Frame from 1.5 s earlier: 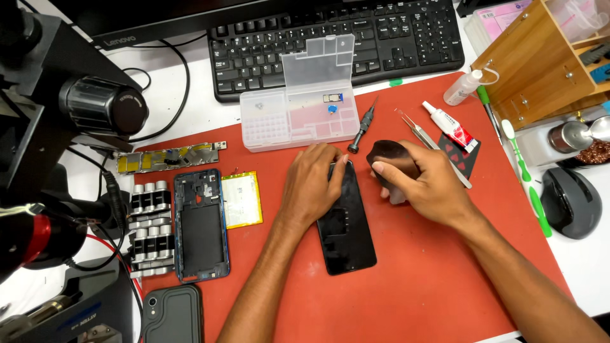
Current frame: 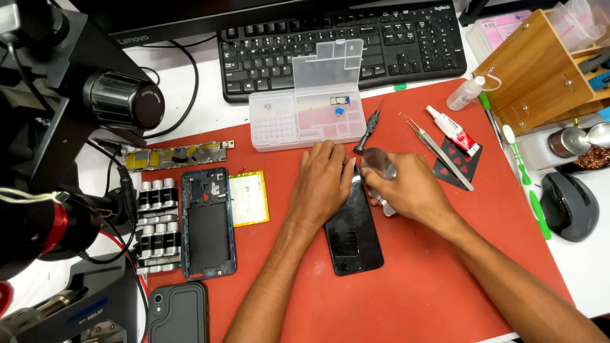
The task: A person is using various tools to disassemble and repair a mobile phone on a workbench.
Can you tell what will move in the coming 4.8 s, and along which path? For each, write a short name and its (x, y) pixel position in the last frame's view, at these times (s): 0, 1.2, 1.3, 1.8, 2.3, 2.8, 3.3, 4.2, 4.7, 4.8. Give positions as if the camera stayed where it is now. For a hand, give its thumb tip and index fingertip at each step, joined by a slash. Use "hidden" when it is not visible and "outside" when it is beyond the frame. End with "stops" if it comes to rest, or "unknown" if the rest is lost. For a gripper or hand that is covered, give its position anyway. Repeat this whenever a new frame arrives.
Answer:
thin metal pry tool: (378, 175) (376, 202) (376, 203) (382, 227) (381, 221) (388, 185) (382, 187) (368, 179) (379, 212) (380, 215)
right hand: (360, 174)/(372, 186) (369, 208)/(376, 224) (369, 209)/(376, 226) (378, 231)/(390, 249) (376, 224)/(385, 242) (374, 189)/(382, 211) (368, 181)/(369, 196) (360, 187)/(365, 202) (374, 219)/(381, 238) (375, 222)/(381, 242)

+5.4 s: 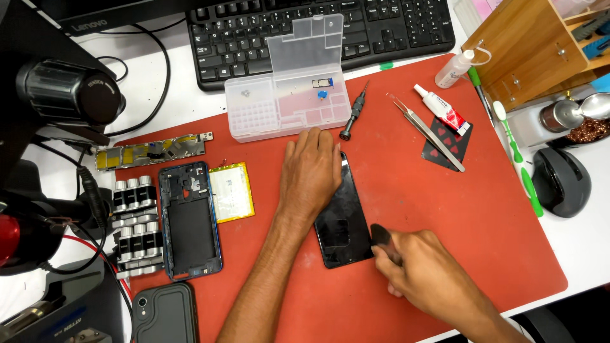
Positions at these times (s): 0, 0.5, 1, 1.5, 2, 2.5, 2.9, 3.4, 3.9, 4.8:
thin metal pry tool: (385, 245) (378, 182) (368, 167) (360, 168) (367, 199) (379, 228) (398, 248) (371, 168) (365, 164) (374, 156)
left hand: (337, 147)/(328, 152) (335, 152)/(328, 158) (338, 158)/(330, 156) (337, 154)/(330, 156) (338, 155)/(331, 157) (337, 153)/(328, 157) (335, 153)/(328, 158) (338, 156)/(330, 156) (337, 156)/(330, 157) (343, 155)/(341, 149)
right hand: (376, 251)/(398, 273) (362, 176)/(366, 193) (350, 162)/(353, 176) (348, 181)/(358, 195) (363, 208)/(369, 226) (374, 235)/(394, 256) (386, 254)/(411, 276) (355, 164)/(358, 174) (350, 161)/(355, 173) (356, 146)/(356, 164)

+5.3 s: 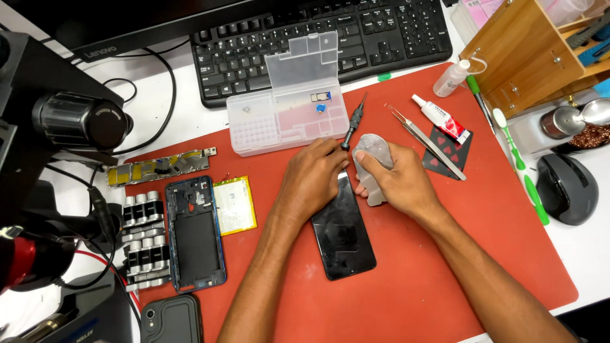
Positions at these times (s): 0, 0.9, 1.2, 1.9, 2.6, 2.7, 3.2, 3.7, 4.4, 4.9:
thin metal pry tool: (373, 167) (374, 165) (370, 172) (364, 174) (359, 180) (360, 183) (379, 230) (392, 203) (365, 176) (355, 171)
left hand: (343, 164)/(348, 163) (334, 165)/(344, 167) (333, 153)/(333, 157) (334, 166)/(328, 168) (335, 166)/(329, 168) (336, 166)/(328, 168) stops
right hand: (354, 157)/(358, 177) (358, 154)/(359, 172) (353, 167)/(358, 182) (348, 174)/(350, 183) (347, 188)/(363, 197) (350, 195)/(362, 210) (364, 237)/(377, 257) (376, 198)/(379, 212) (350, 173)/(355, 184) (349, 182)/(358, 194)

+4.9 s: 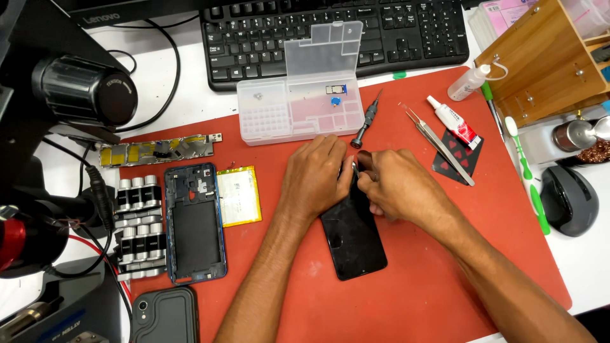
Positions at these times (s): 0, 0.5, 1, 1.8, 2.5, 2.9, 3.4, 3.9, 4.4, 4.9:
thin metal pry tool: (367, 169) (374, 189) (385, 216) (394, 248) (382, 177) (377, 172) (368, 167) (369, 164) (369, 170) (377, 196)
right hand: (360, 179)/(368, 192) (365, 200)/(373, 215) (380, 226)/(386, 248) (388, 252)/(406, 272) (366, 173)/(368, 189) (359, 175)/(369, 189) (359, 173)/(366, 172) (361, 168)/(372, 172) (364, 179)/(374, 185) (374, 209)/(387, 224)

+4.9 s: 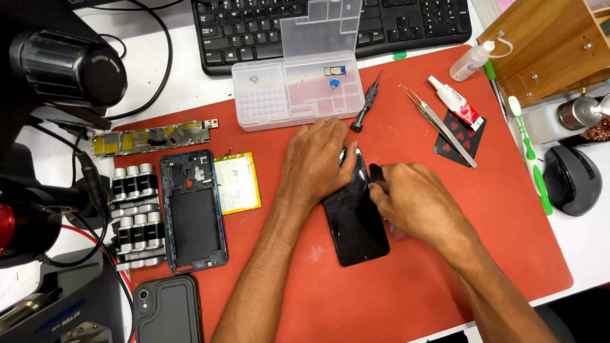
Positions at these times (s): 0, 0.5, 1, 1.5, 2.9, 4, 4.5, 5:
thin metal pry tool: (378, 180) (383, 201) (390, 226) (400, 259) (403, 235) (398, 233) (396, 227) (395, 219)
right hand: (375, 192)/(389, 208) (383, 207)/(395, 231) (391, 233)/(414, 273) (396, 271)/(415, 288) (392, 234)/(395, 259) (387, 241)/(398, 254) (385, 234)/(399, 250) (384, 225)/(400, 247)

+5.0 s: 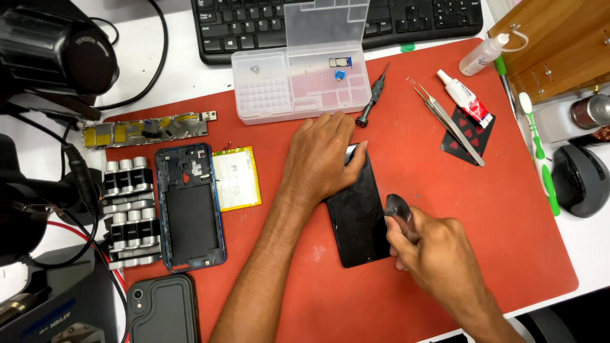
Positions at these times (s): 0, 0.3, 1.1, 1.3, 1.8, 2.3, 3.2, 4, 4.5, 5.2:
thin metal pry tool: (400, 217) (399, 213) (410, 204) (411, 168) (418, 120) (421, 120) (394, 154) (411, 140) (410, 140) (415, 136)
left hand: (360, 143)/(349, 135) (361, 143)/(349, 135) (362, 143)/(349, 133) (364, 144)/(351, 135) (367, 161)/(371, 159) (369, 147)/(373, 148) (357, 179)/(351, 141) (357, 147)/(370, 143) (354, 144)/(362, 150) (356, 132)/(359, 135)
right hand: (389, 223)/(405, 246) (388, 219)/(399, 237) (404, 212)/(408, 222) (399, 156)/(391, 163) (408, 106)/(403, 110) (410, 103)/(403, 108) (376, 150)/(377, 164) (391, 128)/(389, 141) (394, 129)/(391, 138) (398, 126)/(395, 136)

